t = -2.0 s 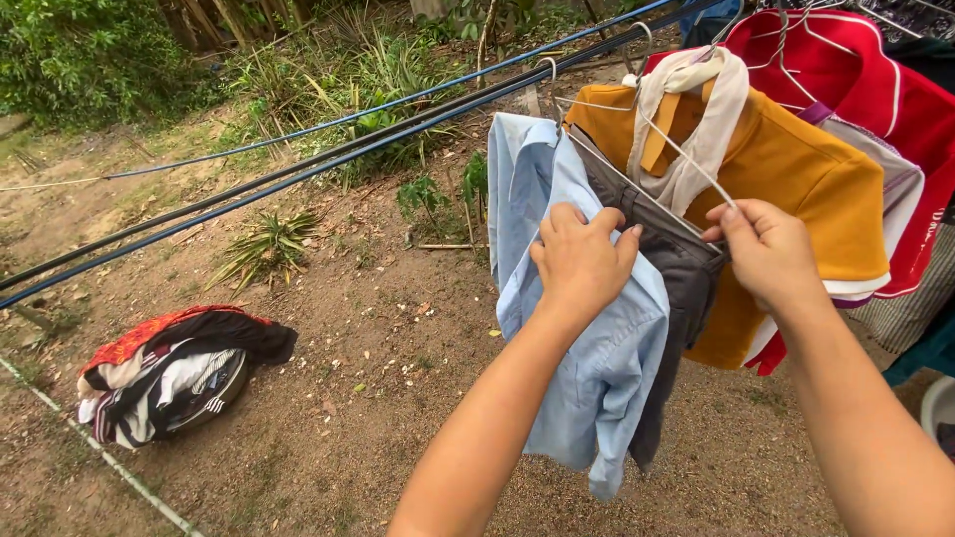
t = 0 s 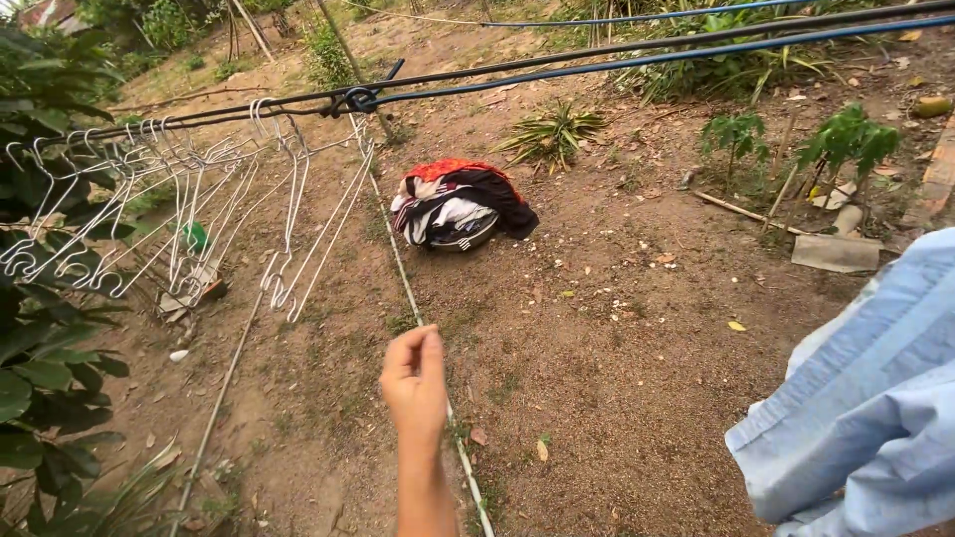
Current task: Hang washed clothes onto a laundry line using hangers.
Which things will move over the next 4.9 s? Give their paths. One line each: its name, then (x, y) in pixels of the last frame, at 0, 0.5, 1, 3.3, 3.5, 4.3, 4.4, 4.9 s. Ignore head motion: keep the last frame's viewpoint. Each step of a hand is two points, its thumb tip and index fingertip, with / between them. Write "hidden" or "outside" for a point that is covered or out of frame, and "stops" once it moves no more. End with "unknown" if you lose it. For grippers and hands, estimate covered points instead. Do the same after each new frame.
left hand: (437, 338)/(440, 330) (283, 298)/(244, 292) (278, 213)/(285, 233) unknown

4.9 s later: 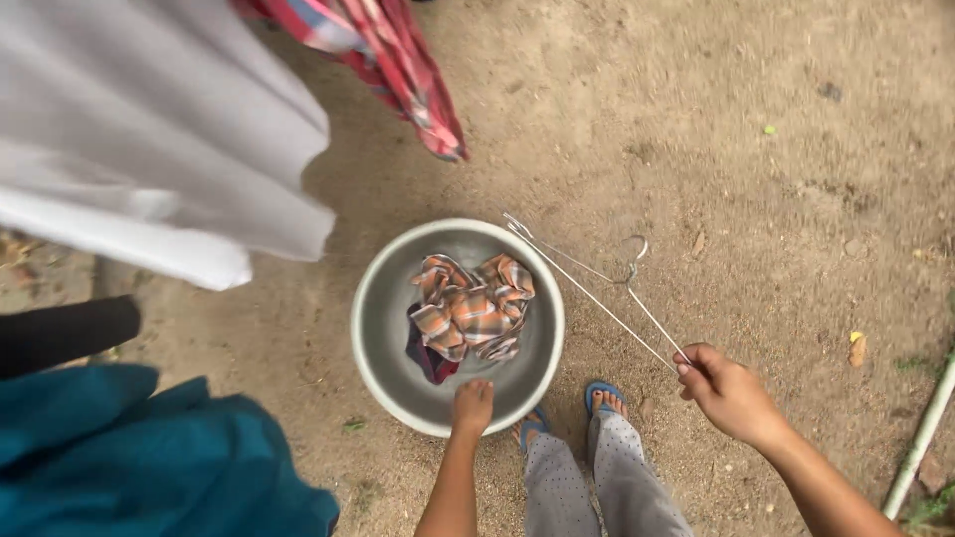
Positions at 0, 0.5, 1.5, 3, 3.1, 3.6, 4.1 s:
white wire hanger: (612, 295) (659, 298) (547, 204) hidden hidden hidden hidden
orange plaid shirt: (472, 306) (476, 277) (522, 317) (842, 419) (815, 399) (711, 503) (592, 469)
left hand: (490, 382)/(485, 383) (525, 294)/(525, 291) (392, 384)/(416, 370) outside/(818, 443) outside/(770, 404) (582, 385)/(623, 344) (510, 279)/(474, 314)
right hand: (683, 373)/(676, 368) (705, 371)/(703, 364) (628, 360)/(655, 327) outside outside outside unknown

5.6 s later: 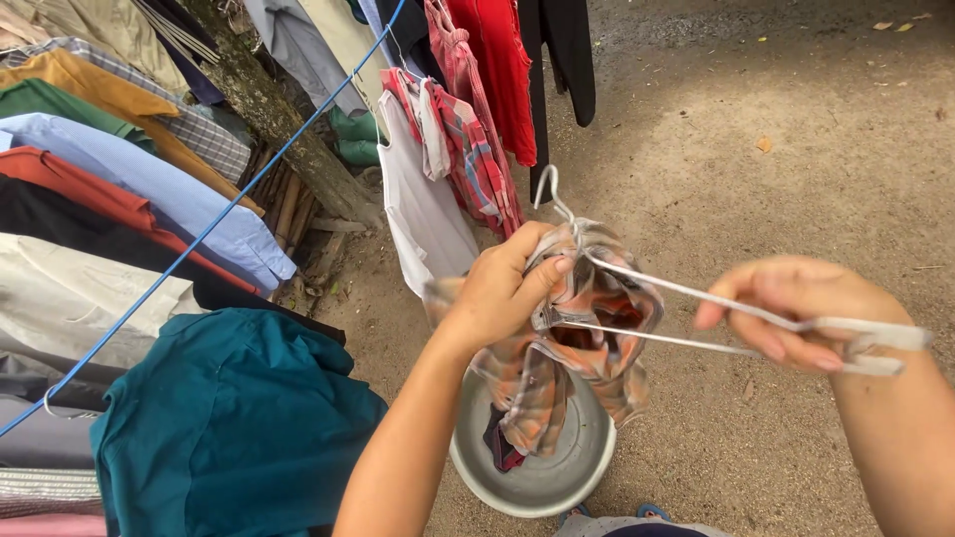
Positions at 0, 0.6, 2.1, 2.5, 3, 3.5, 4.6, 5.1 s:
white wire hanger: (686, 306) (719, 283) (387, 382) (465, 314) hidden hidden (474, 247) (396, 235)
orange plaid shirt: (560, 328) (555, 374) (538, 389) (521, 367) (482, 347) (528, 336) (522, 307) (473, 312)
left hand: (563, 261)/(558, 250) (579, 283)/(562, 231) (424, 381)/(440, 374) (475, 325)/(478, 308) (529, 295)/(520, 298) (464, 350)/(472, 340) (396, 307)/(399, 300) (333, 309)/(338, 307)
right hand: (750, 283)/(696, 320) (598, 278)/(607, 263) (654, 244)/(645, 213) (685, 304)/(654, 283) (496, 267)/(484, 257) (527, 213)/(518, 208) (633, 177)/(630, 181) (589, 275)/(598, 257)

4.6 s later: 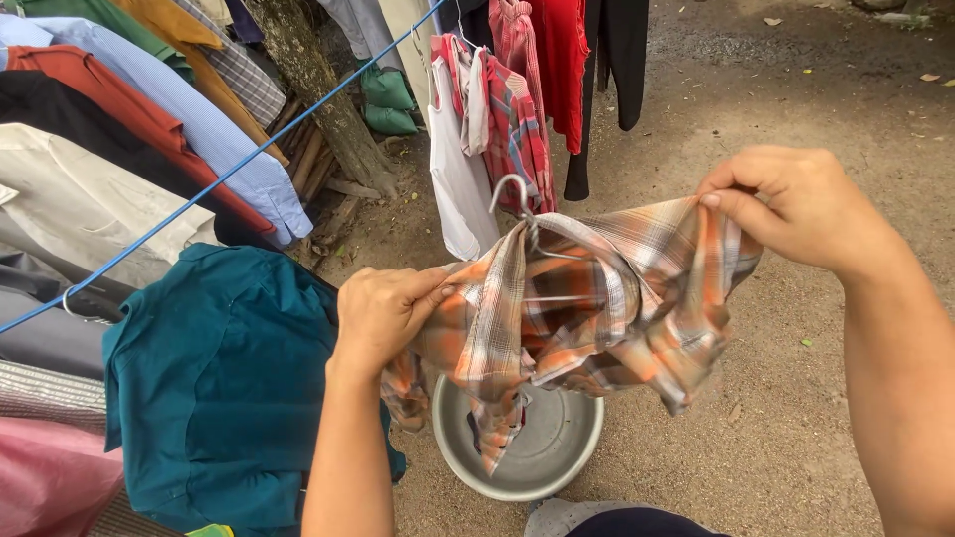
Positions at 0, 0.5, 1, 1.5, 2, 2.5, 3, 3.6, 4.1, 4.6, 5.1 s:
white wire hanger: (534, 239) (452, 213) (474, 271) (438, 255) (361, 114) (376, 152) (371, 157) hidden hidden hidden hidden
orange plaid shirt: (567, 306) (509, 305) (527, 323) (523, 350) (459, 250) (441, 230) (474, 261) stops
left hand: (447, 282)/(448, 276) (381, 273)/(386, 273) (379, 297)/(388, 294) (357, 278)/(352, 266) (312, 365)/(308, 353) (287, 423)/(284, 408) outside outside outside outside unknown
right hand: (707, 199)/(702, 202) (633, 288)/(644, 272) (716, 218)/(702, 214) (572, 257)/(551, 272) (454, 155)/(451, 161) (454, 194)/(460, 209) (453, 232)/(451, 205) outside outside outside outside

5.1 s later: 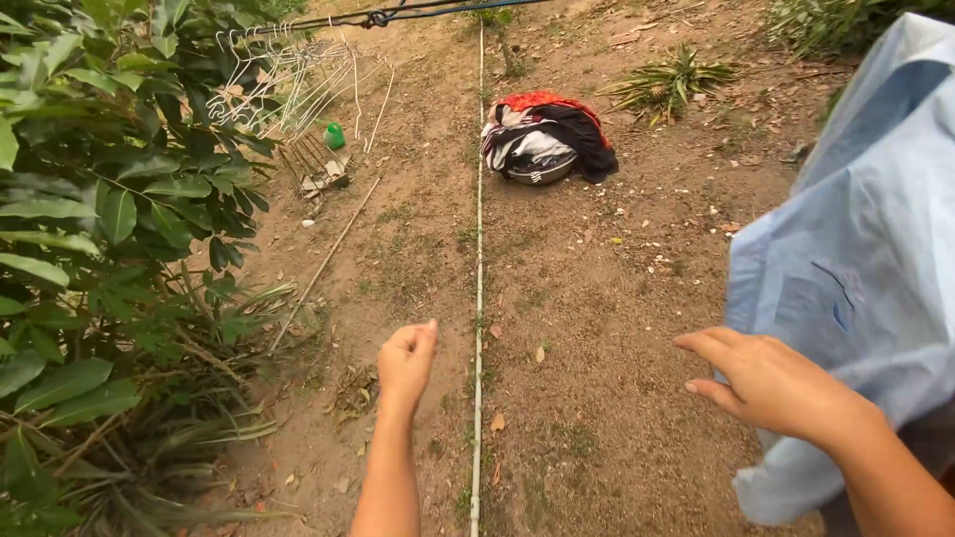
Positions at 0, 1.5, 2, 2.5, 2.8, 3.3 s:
white wire hanger: (373, 98) (372, 53) (419, 122) (466, 191) (494, 233) (537, 208)
left hand: (436, 325)/(430, 353) (363, 94)/(372, 91) unknown
right hand: (690, 389)/(678, 344) (517, 226)/(515, 201) (546, 237)/(565, 202) (532, 269)/(559, 249) (539, 266)/(530, 270) (560, 234)/(558, 238)

